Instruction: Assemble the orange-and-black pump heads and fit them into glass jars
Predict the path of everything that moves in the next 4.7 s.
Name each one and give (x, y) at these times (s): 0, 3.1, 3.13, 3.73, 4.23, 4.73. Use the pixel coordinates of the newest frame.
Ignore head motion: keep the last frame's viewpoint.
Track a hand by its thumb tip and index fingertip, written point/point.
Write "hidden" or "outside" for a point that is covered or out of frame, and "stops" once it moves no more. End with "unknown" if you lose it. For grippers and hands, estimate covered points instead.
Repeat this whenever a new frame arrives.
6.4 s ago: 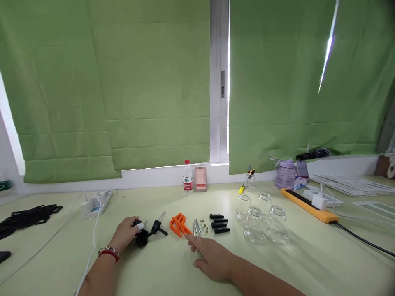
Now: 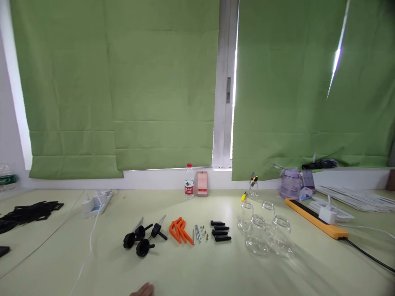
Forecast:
black pump head with tube: (143, 247) (141, 250) (140, 253) (176, 281) (172, 278) (174, 273)

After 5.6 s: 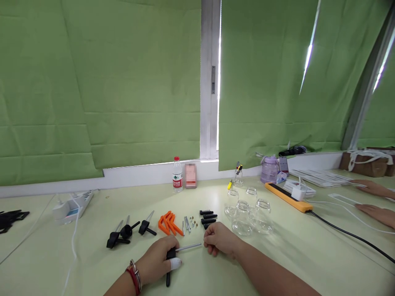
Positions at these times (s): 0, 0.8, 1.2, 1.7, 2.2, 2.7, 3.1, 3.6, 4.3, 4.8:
left hand: (177, 263)/(177, 256) (182, 254)/(183, 252) (182, 255)/(183, 251) (182, 255)/(183, 249) (183, 254)/(184, 249) (182, 254)/(184, 250) (182, 254)/(184, 250) (182, 253)/(183, 250) (182, 253)/(183, 250) (180, 256)/(183, 244)
right hand: (207, 242)/(206, 241) (203, 237)/(203, 236) (203, 238)/(203, 237) (203, 237)/(205, 241) (202, 235)/(206, 242) (202, 231)/(206, 243) (202, 235)/(205, 245) (203, 239)/(204, 242) (201, 235)/(204, 244) (203, 241)/(203, 242)

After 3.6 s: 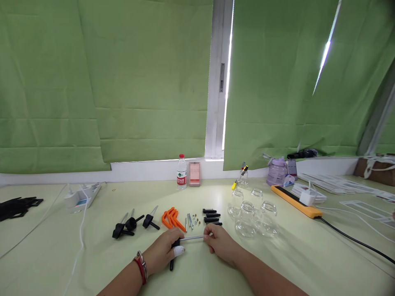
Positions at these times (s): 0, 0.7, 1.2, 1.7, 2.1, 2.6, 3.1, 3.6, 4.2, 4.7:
black pump head with tube: (176, 244) (176, 244) (176, 244) (176, 242) (177, 242) (176, 242) (177, 243) (176, 243) (156, 220) (152, 226)
left hand: (184, 248)/(185, 245) (185, 248)/(186, 246) (182, 251)/(186, 240) (183, 247)/(184, 243) (183, 246)/(185, 243) (183, 246)/(184, 243) (182, 246)/(184, 243) (182, 247)/(183, 243) (160, 217)/(159, 221) (156, 224)/(152, 225)

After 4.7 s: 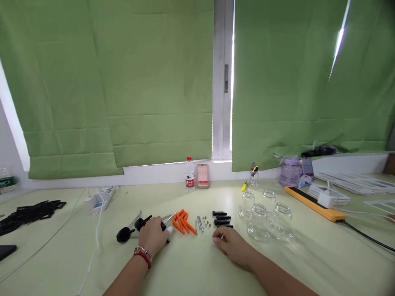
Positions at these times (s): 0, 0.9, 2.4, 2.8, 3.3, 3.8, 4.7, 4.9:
black pump head with tube: (157, 223) (154, 224) (199, 244) stops
left hand: (167, 226)/(163, 227) (154, 225)/(153, 221) (194, 248)/(194, 246) (191, 248)/(188, 246) (192, 249)/(195, 246) stops
right hand: (215, 240)/(215, 243) (212, 231)/(210, 223) (222, 239)/(221, 236) (221, 236)/(221, 235) (221, 242)/(220, 237) (221, 239)/(219, 239) (219, 238)/(224, 245) (219, 236)/(223, 245)

